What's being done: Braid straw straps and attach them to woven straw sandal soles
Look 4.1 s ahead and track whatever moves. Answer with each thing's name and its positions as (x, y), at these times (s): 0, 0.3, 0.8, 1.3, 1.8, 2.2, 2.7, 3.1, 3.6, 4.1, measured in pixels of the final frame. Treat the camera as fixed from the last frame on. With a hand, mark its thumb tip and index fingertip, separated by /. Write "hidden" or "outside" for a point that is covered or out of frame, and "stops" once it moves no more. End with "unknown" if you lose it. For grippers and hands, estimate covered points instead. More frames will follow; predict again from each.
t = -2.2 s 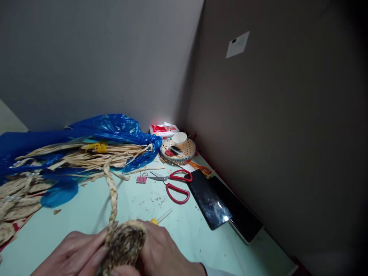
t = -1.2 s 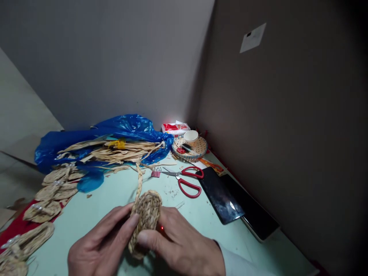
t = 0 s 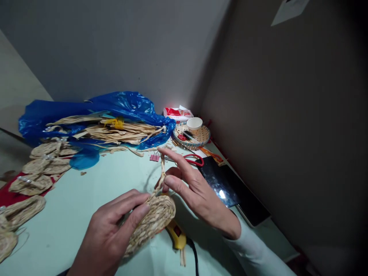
woven straw sandal sole with braided tail: (149, 223) (146, 221) (139, 212) (134, 204) (133, 197) (135, 195) (144, 210) (129, 209) (110, 202) (110, 200)
left hand: (149, 205)/(156, 200) (143, 203)/(153, 200) (138, 197)/(142, 192) (129, 190)/(130, 188) (130, 183)/(129, 183) (130, 181)/(126, 180) (150, 184)/(146, 176) (133, 177)/(126, 176) (109, 168)/(99, 168) (104, 169)/(97, 167)
right hand: (163, 178)/(155, 153) (167, 181)/(162, 181) (174, 177)/(166, 184) (168, 185)/(161, 183) (157, 186)/(151, 182) (153, 183)/(146, 176) (153, 186)/(144, 180) (147, 195)/(139, 192) (143, 205)/(135, 215) (139, 211)/(120, 230)

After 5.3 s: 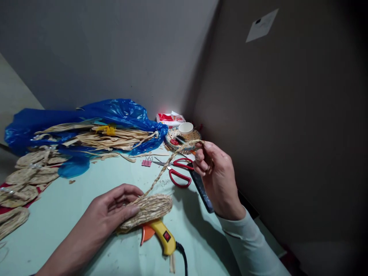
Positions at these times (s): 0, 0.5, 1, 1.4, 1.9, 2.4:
woven straw sandal sole with braided tail: (145, 212) (148, 210) (148, 222) (147, 220) (146, 220) (132, 196)
left hand: (143, 200)/(141, 196) (141, 200)/(143, 194) (143, 200)/(140, 199) (140, 200)/(140, 201) (139, 199)/(144, 200) (124, 187)/(128, 184)
right hand: (205, 142)/(201, 150) (157, 175)/(156, 162) (144, 193)/(146, 194) (146, 191)/(148, 190) (143, 194)/(149, 196) (138, 195)/(139, 183)

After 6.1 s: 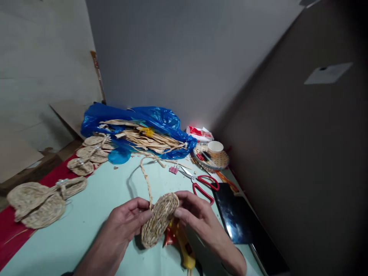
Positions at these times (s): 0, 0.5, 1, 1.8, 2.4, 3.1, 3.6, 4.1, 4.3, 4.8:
woven straw sandal sole with braided tail: (159, 219) (176, 224) (178, 227) (172, 227) (171, 219) (168, 212) (155, 196) (151, 197) (148, 191) (140, 173)
left hand: (159, 207)/(154, 209) (171, 218)/(168, 209) (170, 214)/(169, 220) (166, 215)/(174, 212) (168, 207)/(172, 200) (166, 202)/(160, 195) (160, 202)/(150, 183) (151, 193)/(145, 185) (151, 186)/(144, 181) (147, 168)/(139, 167)
right hand: (174, 207)/(170, 203) (178, 208)/(181, 213) (177, 210)/(184, 216) (174, 210)/(184, 217) (180, 199)/(184, 208) (198, 187)/(191, 198) (205, 185)/(208, 207) (241, 172)/(236, 182) (211, 182)/(210, 181) (204, 191)/(200, 188)

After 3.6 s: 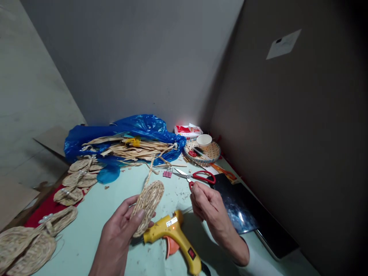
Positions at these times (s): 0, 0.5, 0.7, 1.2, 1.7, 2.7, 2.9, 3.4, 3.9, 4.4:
woven straw sandal sole with braided tail: (147, 208) (143, 211) (137, 205) (123, 189) (129, 189) (148, 220) (154, 230) (160, 235) (155, 247) (149, 230)
yellow hot glue gun: (169, 231) (169, 231) (169, 231) (169, 231) (170, 229) (193, 174) (186, 177) (193, 174) (179, 177) (199, 175)
left hand: (151, 213)/(140, 195) (141, 206)/(137, 199) (136, 200)/(133, 195) (126, 183)/(122, 183) (128, 185)/(127, 185) (142, 201)/(148, 202) (146, 208)/(150, 215) (155, 217)/(162, 214) (161, 239)/(177, 212) (144, 212)/(148, 203)
right hand: (192, 184)/(201, 206) (225, 161)/(223, 173) (201, 178)/(201, 178) (200, 188)/(197, 186) (183, 250)/(184, 238) (169, 192)/(176, 182) (165, 194)/(170, 184) (170, 193)/(175, 187) (159, 201)/(170, 205) (188, 187)/(180, 197)

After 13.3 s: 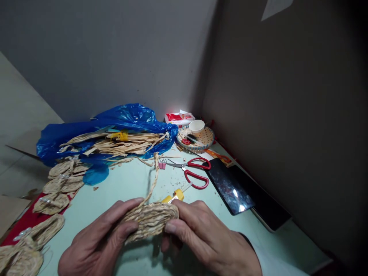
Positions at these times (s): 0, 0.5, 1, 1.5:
woven straw sandal sole with braided tail: (149, 221) (152, 228) stops
right hand: (164, 220)/(167, 242) (165, 230)/(171, 242) (165, 233)/(169, 243) (166, 234)/(173, 244)

